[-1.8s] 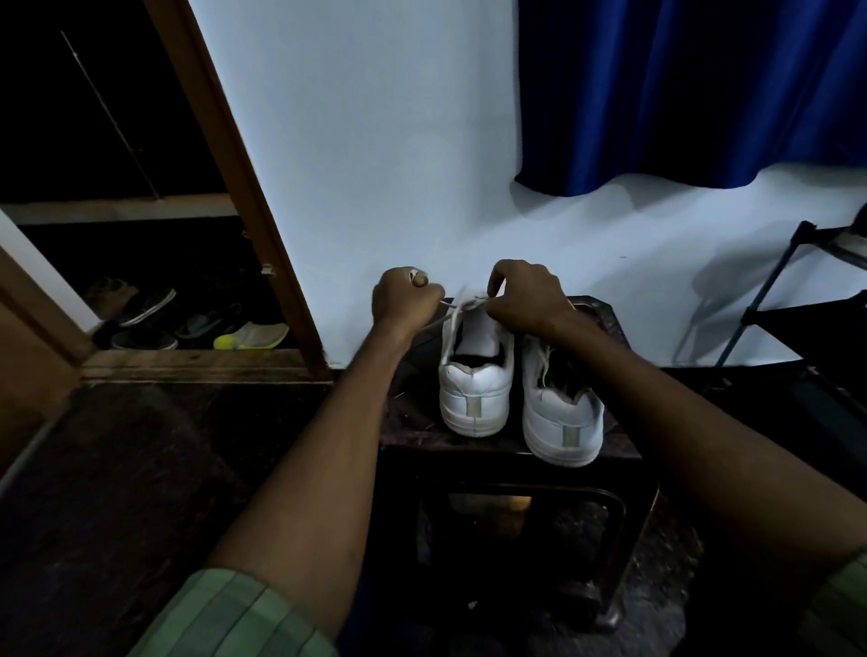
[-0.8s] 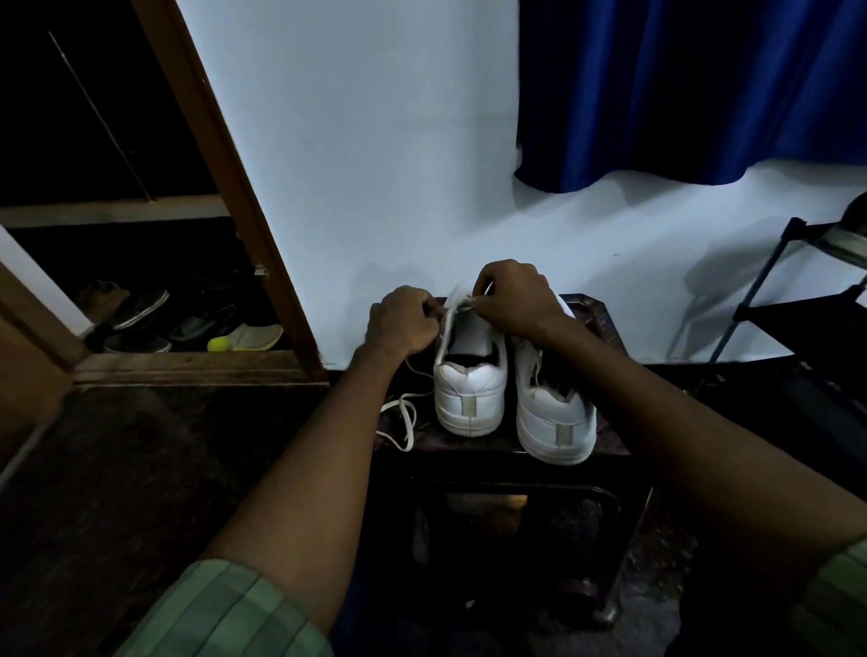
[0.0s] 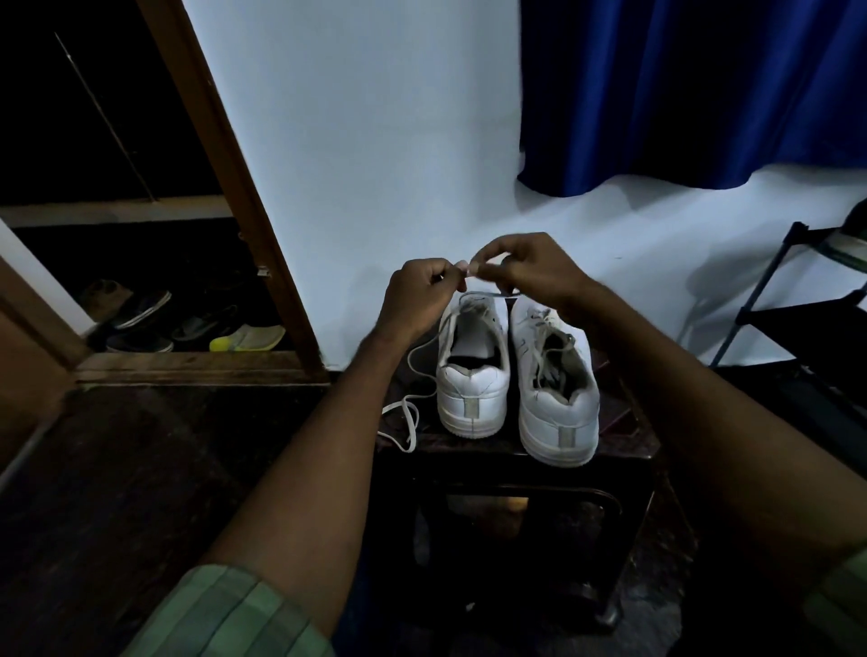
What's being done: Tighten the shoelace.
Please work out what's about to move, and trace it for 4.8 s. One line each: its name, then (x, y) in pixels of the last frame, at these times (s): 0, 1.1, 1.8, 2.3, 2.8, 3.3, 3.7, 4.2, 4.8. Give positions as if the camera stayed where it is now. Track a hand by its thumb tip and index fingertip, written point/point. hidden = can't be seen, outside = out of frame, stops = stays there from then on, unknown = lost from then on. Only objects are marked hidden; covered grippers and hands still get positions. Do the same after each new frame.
white shoelace: (465, 287) (470, 281) (460, 277) (472, 292) (478, 292) (492, 286) (496, 281) (484, 291) (489, 297)
left hand: (461, 262)/(461, 293) (465, 260)/(471, 290) (422, 254)/(435, 250) (472, 292)/(479, 287) (484, 307)/(492, 298) (491, 311)/(498, 297) (477, 301)/(485, 282) (497, 310)/(493, 294) (478, 273)/(480, 265)
right hand: (472, 265)/(481, 273) (491, 276)/(483, 236) (469, 288)/(492, 302) (506, 306)/(516, 303) (511, 318)/(511, 314) (507, 316)/(512, 314) (508, 315)/(513, 317) (520, 319)/(511, 320) (536, 277)/(535, 273)

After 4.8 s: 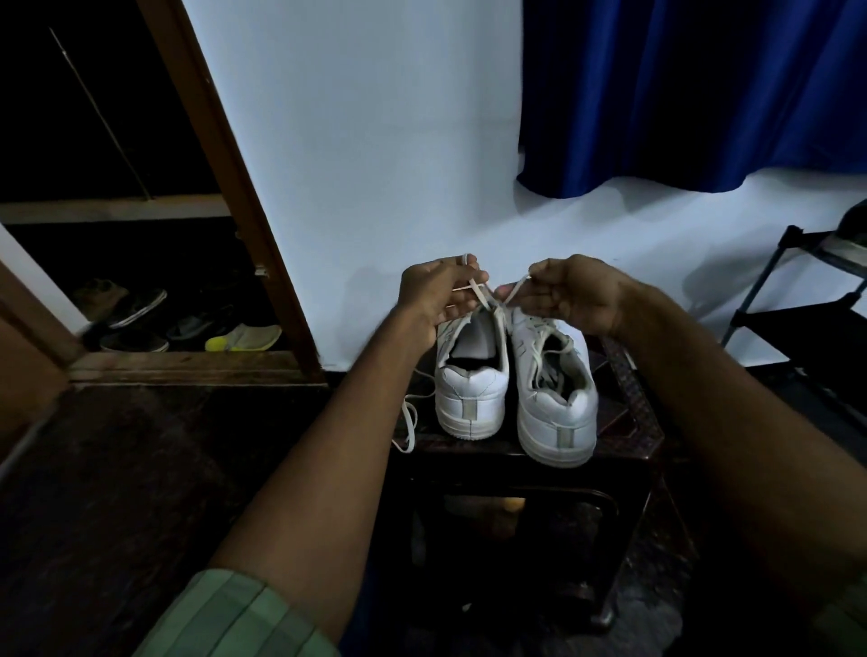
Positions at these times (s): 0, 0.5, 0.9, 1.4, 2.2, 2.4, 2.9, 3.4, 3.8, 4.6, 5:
white shoelace: (488, 298) (474, 295) (474, 297) (490, 297) (480, 305) (479, 304) (474, 305) (468, 299) (466, 286) (486, 283) (476, 293)
left hand: (477, 274)/(479, 266) (430, 227)/(432, 224) (432, 237)/(445, 238) (474, 264)/(471, 273) (466, 317)/(465, 296) (464, 316)/(461, 306) (441, 306)/(453, 295) (459, 261)/(465, 291) (467, 270)/(477, 266) (479, 265)/(475, 301) (474, 264)/(473, 298)
right hand: (535, 279)/(533, 274) (519, 314)/(525, 319) (542, 237)/(557, 253) (527, 262)/(523, 261) (542, 251)/(554, 255) (500, 312)/(517, 314) (516, 314)/(522, 322) (505, 289)/(500, 256) (473, 301)/(468, 299) (523, 259)/(509, 252) (489, 292)/(467, 286)

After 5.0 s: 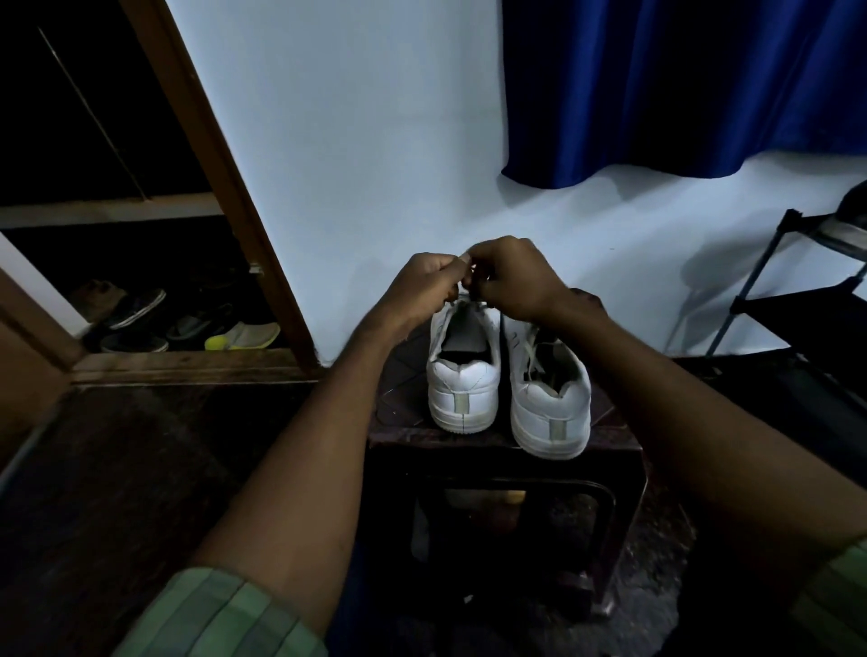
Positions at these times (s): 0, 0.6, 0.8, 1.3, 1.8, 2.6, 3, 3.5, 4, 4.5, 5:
white shoelace: (467, 284) (466, 266) (462, 278) (473, 287) (478, 284) (473, 299) (474, 300) (494, 304) (495, 299) (484, 305) (490, 307)
left hand: (464, 255)/(464, 290) (436, 240)/(456, 267) (446, 271)/(461, 270) (470, 305)/(473, 290) (479, 309)/(481, 286) (444, 251)/(436, 247) (442, 243)/(450, 240) (480, 299)/(461, 277) (458, 322)/(452, 287) (440, 314)/(450, 313) (459, 310)/(459, 304)
right hand: (481, 284)/(458, 278) (470, 294)/(484, 300) (467, 302)/(492, 318) (492, 304)/(501, 311) (495, 307)/(497, 312) (536, 245)/(538, 242) (532, 297)/(523, 305) (514, 292)/(528, 300) (517, 253)/(525, 263) (506, 282)/(515, 299) (540, 301)/(557, 290)

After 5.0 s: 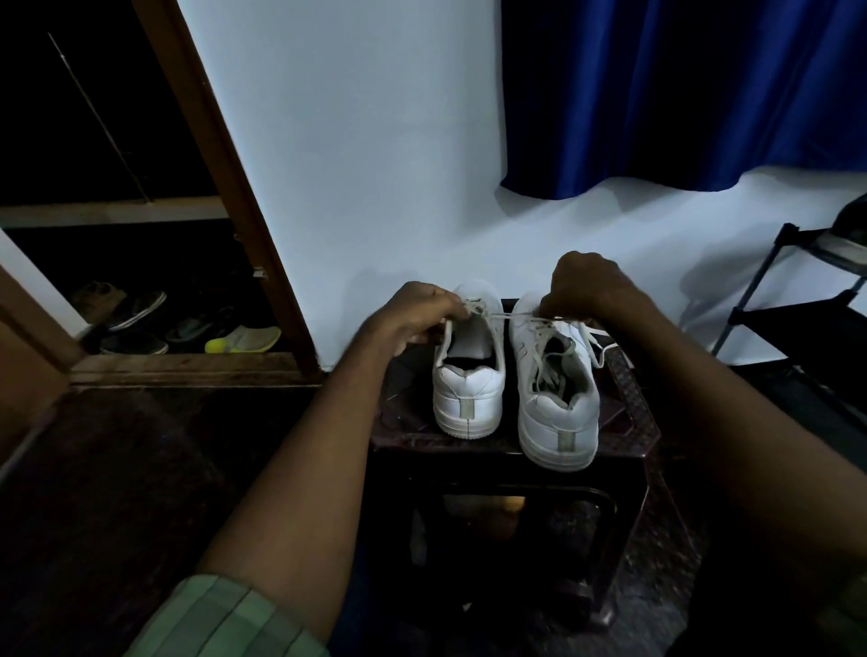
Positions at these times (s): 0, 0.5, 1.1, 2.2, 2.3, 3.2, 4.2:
white shoelace: (494, 314) (484, 309) (487, 295) (475, 298) (472, 295) (482, 298) (466, 300)
left hand: (464, 317)/(464, 311) (458, 302)/(466, 299) (477, 279)/(486, 279) (423, 240)/(439, 249) (427, 267)/(415, 245) (468, 330)/(461, 309) (437, 328)/(440, 321)
right hand: (543, 309)/(560, 299) (498, 310)/(512, 315) (497, 290)/(507, 305) (509, 255)/(511, 275) (516, 251)/(512, 270) (530, 263)/(503, 247) (481, 291)/(476, 297)

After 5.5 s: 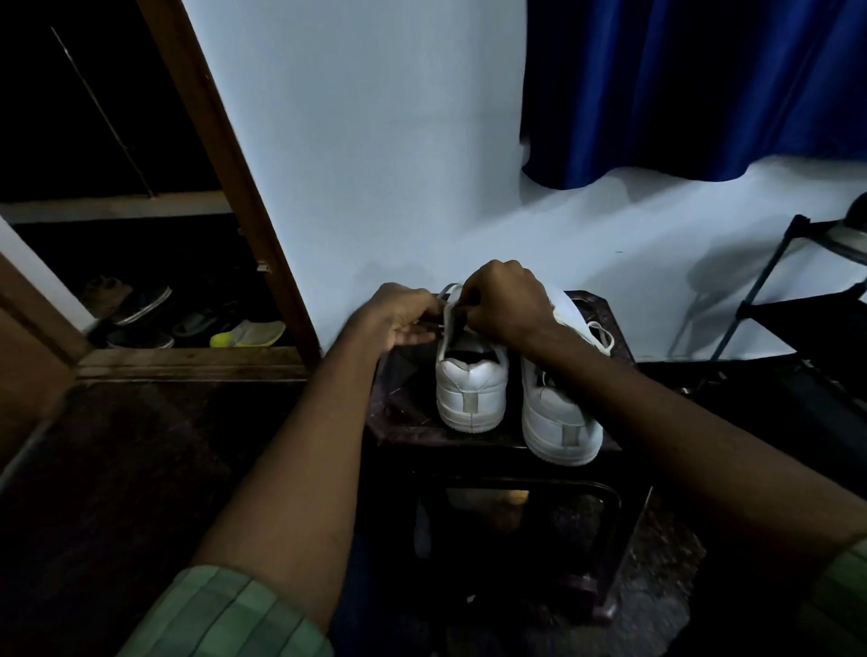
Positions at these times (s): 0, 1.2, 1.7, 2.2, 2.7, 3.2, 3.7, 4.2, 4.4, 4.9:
white shoelace: (452, 293) (463, 283) (490, 272) (467, 293) (467, 290) (459, 298) (448, 301) (467, 301) (483, 297) (484, 287)
left hand: (448, 317)/(445, 311) (429, 288)/(437, 288) (443, 280)/(421, 315) (434, 263)/(408, 303) (402, 218)/(411, 258) (441, 264)/(423, 283) (410, 222)/(405, 264) (417, 269)/(404, 284) (447, 248)/(446, 242) (445, 277)/(445, 286)
right hand: (469, 312)/(462, 306) (472, 270)/(472, 273) (519, 188)/(504, 198) (471, 270)/(467, 273) (477, 263)/(467, 251) (468, 282)/(462, 284) (473, 306)/(481, 304) (484, 270)/(499, 291) (501, 250)/(505, 263) (518, 279)/(525, 286)

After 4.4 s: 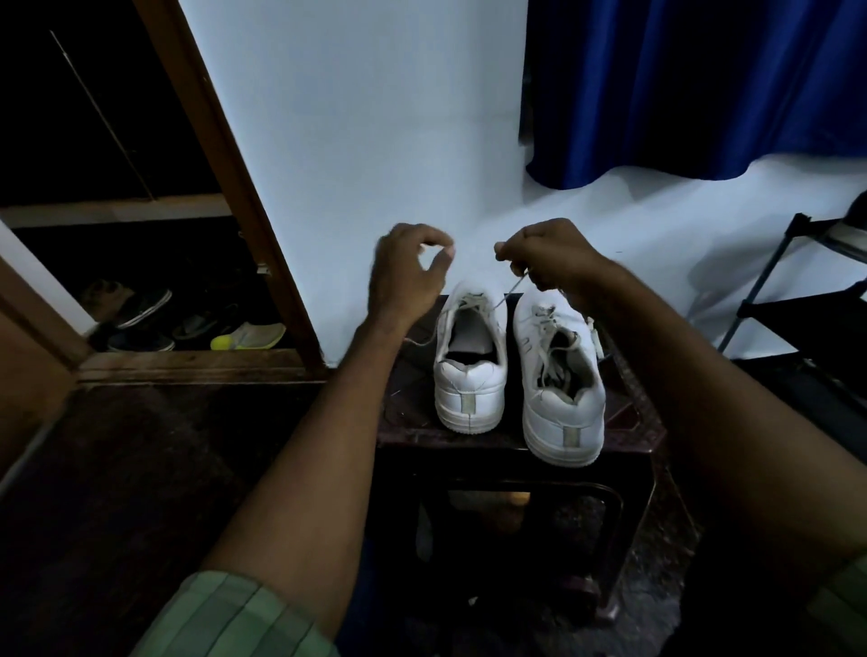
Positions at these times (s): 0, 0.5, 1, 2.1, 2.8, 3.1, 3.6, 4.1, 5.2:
white shoelace: (482, 298) (483, 288) (489, 271) (475, 275) (465, 299) (455, 300) (447, 310) (449, 305) (475, 277)
left hand: (446, 250)/(445, 244) (445, 278)/(444, 287) (480, 255)/(485, 272) (453, 275)/(468, 278) (464, 316)/(455, 306) (431, 323)/(440, 318) (427, 323)/(438, 316) (435, 319)/(442, 313) (444, 275)/(410, 314)
right hand: (500, 251)/(505, 264) (518, 280)/(525, 287) (506, 264)/(497, 257) (496, 265)/(497, 245) (481, 299)/(479, 298) (474, 311)/(468, 313) (458, 313)/(456, 315) (457, 311)/(460, 317) (485, 221)/(510, 270)

